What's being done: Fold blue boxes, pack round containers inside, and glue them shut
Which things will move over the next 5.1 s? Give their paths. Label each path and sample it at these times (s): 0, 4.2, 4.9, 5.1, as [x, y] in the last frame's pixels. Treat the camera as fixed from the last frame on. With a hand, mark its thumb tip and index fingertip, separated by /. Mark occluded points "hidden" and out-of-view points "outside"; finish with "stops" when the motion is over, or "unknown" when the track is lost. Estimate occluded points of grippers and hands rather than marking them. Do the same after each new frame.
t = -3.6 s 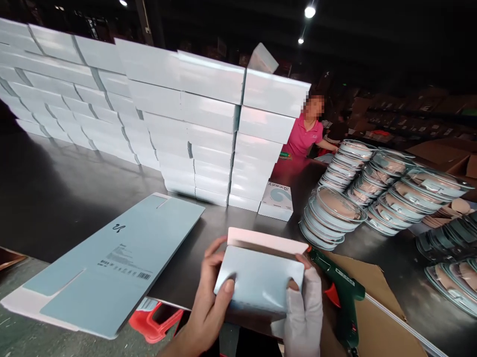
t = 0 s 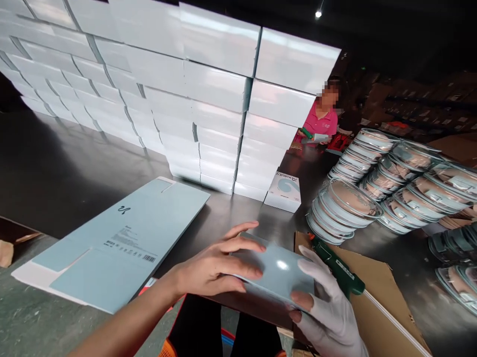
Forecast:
light blue cardboard box: [270, 273] [299, 185] stops
light blue cardboard box: [119, 241] [270, 292] [274, 268] [274, 288]
right hand: [299, 296]/[289, 293] [326, 310]/[373, 268] [331, 276]/[364, 240] unknown

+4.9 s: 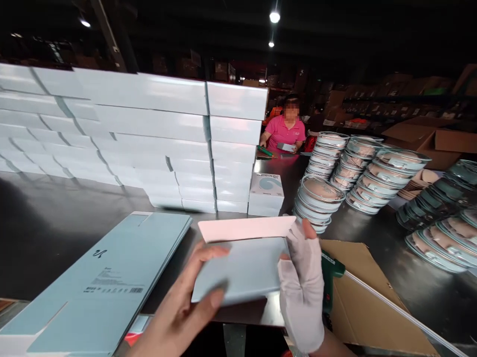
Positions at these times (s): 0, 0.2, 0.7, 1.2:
green hot glue gun: [332, 271] [332, 271] [332, 271] [322, 266]
light blue cardboard box: [242, 263] [248, 280] [261, 320] [253, 333]

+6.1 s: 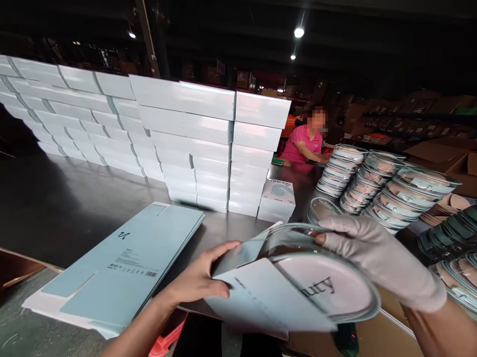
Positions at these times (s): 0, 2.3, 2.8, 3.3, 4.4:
green hot glue gun: [347, 335] hidden [348, 282] [344, 283] hidden
light blue cardboard box: [261, 288] [267, 274] [260, 273] [255, 279] hidden
left hand: [226, 294]/[240, 246] [262, 279]/[260, 253] [242, 286]/[246, 256] [237, 300]/[244, 271] [228, 260]/[224, 232]

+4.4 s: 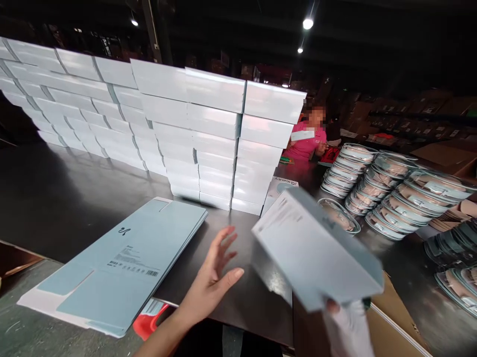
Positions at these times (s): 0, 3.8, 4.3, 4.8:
light blue cardboard box: [123, 258] [253, 324] [250, 324] [252, 343]
left hand: [235, 264]/[231, 234] [242, 349]/[250, 305] [237, 344]/[237, 303] outside/[229, 322]

